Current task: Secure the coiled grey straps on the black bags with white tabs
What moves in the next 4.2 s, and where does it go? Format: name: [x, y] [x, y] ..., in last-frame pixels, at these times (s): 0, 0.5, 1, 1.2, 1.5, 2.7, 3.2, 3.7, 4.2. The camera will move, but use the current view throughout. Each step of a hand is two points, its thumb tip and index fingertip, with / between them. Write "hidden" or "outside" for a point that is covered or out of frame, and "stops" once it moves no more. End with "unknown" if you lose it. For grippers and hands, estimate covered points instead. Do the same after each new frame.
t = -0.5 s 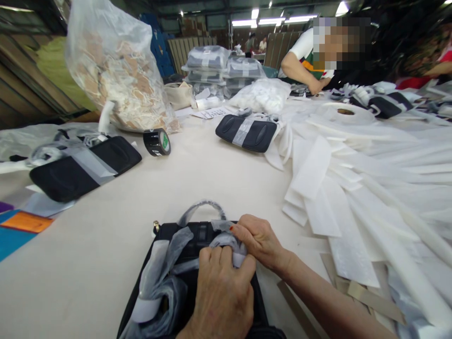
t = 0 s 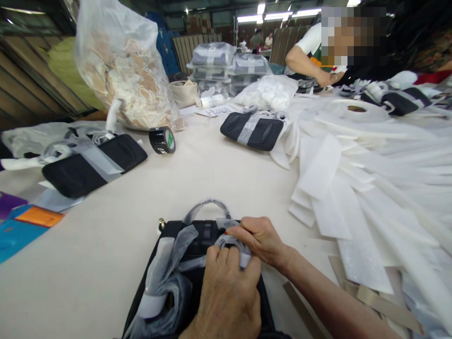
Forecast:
coiled grey strap with white tab: [232, 248] [234, 250] [233, 252] [234, 252] [232, 266] [225, 284] [233, 266] [228, 273] [229, 283]
coiled grey strap with white tab: [166, 299] [166, 299] [166, 299] [166, 299] [166, 299] hidden [155, 295] [143, 292] [157, 272]
left hand: [247, 278]/[257, 271] [249, 279]/[258, 266] [252, 276]/[260, 270] [248, 275]/[260, 271] [250, 292]/[264, 269] unknown
right hand: [228, 229]/[249, 244] [226, 221]/[243, 234] [235, 212]/[251, 228] [233, 216]/[251, 232] [250, 212]/[250, 223] [235, 306]/[239, 298] [233, 284]/[235, 283] [228, 290]/[234, 288] [237, 322]/[235, 321]

